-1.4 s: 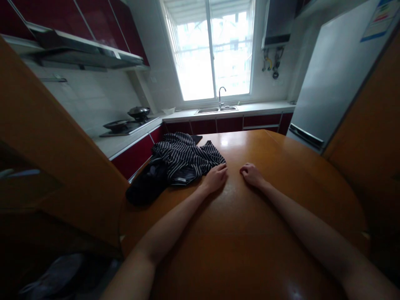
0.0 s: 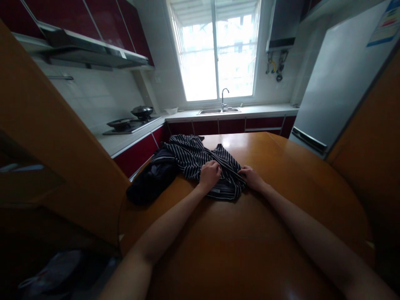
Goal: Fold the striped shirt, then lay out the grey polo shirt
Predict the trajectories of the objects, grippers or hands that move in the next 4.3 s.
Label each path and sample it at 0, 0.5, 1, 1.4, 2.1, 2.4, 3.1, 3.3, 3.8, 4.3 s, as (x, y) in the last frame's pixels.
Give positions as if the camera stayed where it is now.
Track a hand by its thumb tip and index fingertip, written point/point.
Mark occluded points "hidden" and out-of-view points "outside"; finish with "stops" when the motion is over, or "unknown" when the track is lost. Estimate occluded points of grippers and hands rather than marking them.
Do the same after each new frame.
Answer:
black and white striped shirt: (204, 163) (217, 163) (246, 165) (246, 164) (248, 173) (247, 180) (244, 182) (245, 182) (246, 182) (242, 187)
left hand: (219, 168)/(221, 168) (211, 167)/(210, 166) (223, 177)/(225, 172) (224, 177)/(227, 173) (220, 168)/(223, 167) (224, 173)/(226, 173) (220, 177)/(215, 181) (222, 174)/(220, 178) (229, 177)/(225, 182) unknown
right hand: (240, 175)/(236, 176) (263, 169)/(257, 169) (304, 168)/(301, 167) (261, 171)/(260, 170) (244, 228)/(238, 223) (250, 191)/(245, 192) (273, 183)/(268, 181) (272, 181)/(267, 181) (276, 179)/(274, 177) (277, 187)/(274, 187)

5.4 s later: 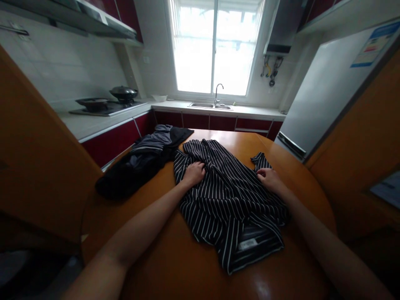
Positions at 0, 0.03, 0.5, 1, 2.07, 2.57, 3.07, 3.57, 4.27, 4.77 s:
left hand: (204, 168)/(205, 166) (204, 168)/(205, 166) (204, 169)/(204, 165) (204, 169)/(205, 165) (204, 169)/(205, 165) (203, 169)/(205, 164) (200, 165)/(199, 161) (185, 162)/(188, 162) (179, 179)/(184, 173) (201, 234)/(206, 239)
right hand: (258, 174)/(255, 174) (257, 174)/(254, 174) (238, 156)/(236, 157) (216, 146)/(218, 148) (221, 144)/(227, 145) unknown

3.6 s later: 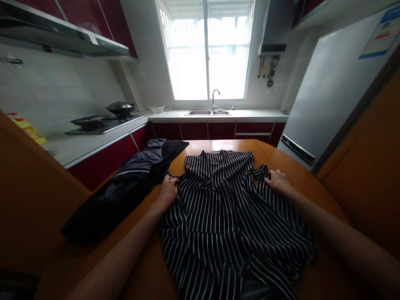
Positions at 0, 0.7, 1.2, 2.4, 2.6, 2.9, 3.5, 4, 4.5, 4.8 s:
black and white striped shirt: (225, 213) (226, 221) (228, 226) (228, 216) (227, 218) (226, 217) (229, 215) (224, 215) (230, 214) (231, 214)
left hand: (176, 183)/(180, 182) (164, 212)/(170, 203) (186, 299)/outside (189, 157)/(184, 159) unknown
right hand: (265, 176)/(268, 174) (284, 196)/(282, 193) outside (257, 163)/(258, 162) (251, 157)/(255, 158) (250, 155)/(254, 155) (246, 153)/(248, 150) (225, 151)/(225, 152) stops

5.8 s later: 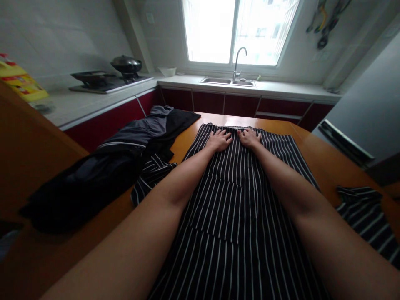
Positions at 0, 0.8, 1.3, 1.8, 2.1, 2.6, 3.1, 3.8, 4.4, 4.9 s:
left hand: (233, 139)/(231, 133) (229, 135)/(227, 133) (205, 125)/(203, 121) (205, 125)/(205, 119) (199, 117)/(204, 111) (220, 133)/(220, 127) (199, 122)/(197, 121) (203, 122)/(203, 115) (204, 131)/(201, 128) (204, 128)/(203, 127)
right hand: (238, 130)/(242, 132) (246, 130)/(247, 134) (280, 128)/(281, 126) (286, 134)/(290, 133) (295, 135)/(300, 127) (253, 134)/(253, 132) (241, 139)/(245, 135) stops

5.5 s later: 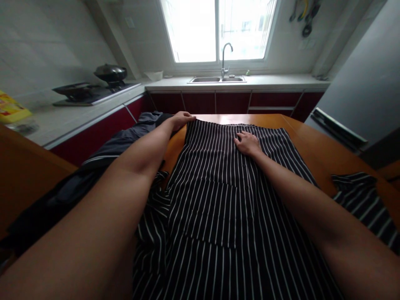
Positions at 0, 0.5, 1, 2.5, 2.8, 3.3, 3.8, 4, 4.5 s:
black and white striped shirt: (237, 210) (237, 210) (237, 209) (241, 232) (249, 247) (255, 264) outside (243, 243) (240, 240)
left hand: (196, 119)/(193, 120) (195, 118)/(196, 116) (201, 150)/(202, 143) (156, 213)/(159, 195) (128, 299)/(153, 273) outside (118, 277)/(133, 259) (153, 207)/(155, 202) (156, 205)/(149, 207)
right hand: (234, 138)/(237, 134) (235, 139)/(237, 134) (235, 139)/(237, 135) (305, 237)/(292, 217) outside outside outside (339, 288)/(320, 273) (303, 239)/(292, 230)

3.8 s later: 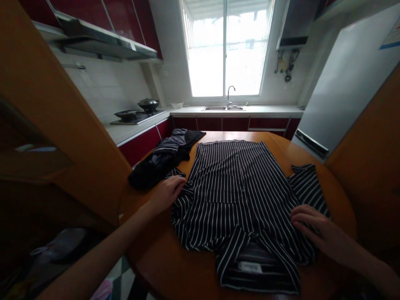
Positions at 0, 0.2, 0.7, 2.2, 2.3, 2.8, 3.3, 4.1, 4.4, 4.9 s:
black and white striped shirt: (239, 197) (238, 196) (237, 198) (235, 193) stops
left hand: (184, 184)/(187, 184) (190, 172)/(189, 172) (189, 175)/(184, 177) (198, 143)/(196, 139) (202, 145)/(201, 139) (200, 149)/(199, 145) (195, 159)/(192, 159) (195, 168)/(192, 169) (191, 169)/(186, 171) (201, 160)/(199, 159)
right hand: (293, 224)/(290, 226) (275, 192)/(271, 193) (268, 188)/(265, 187) stops

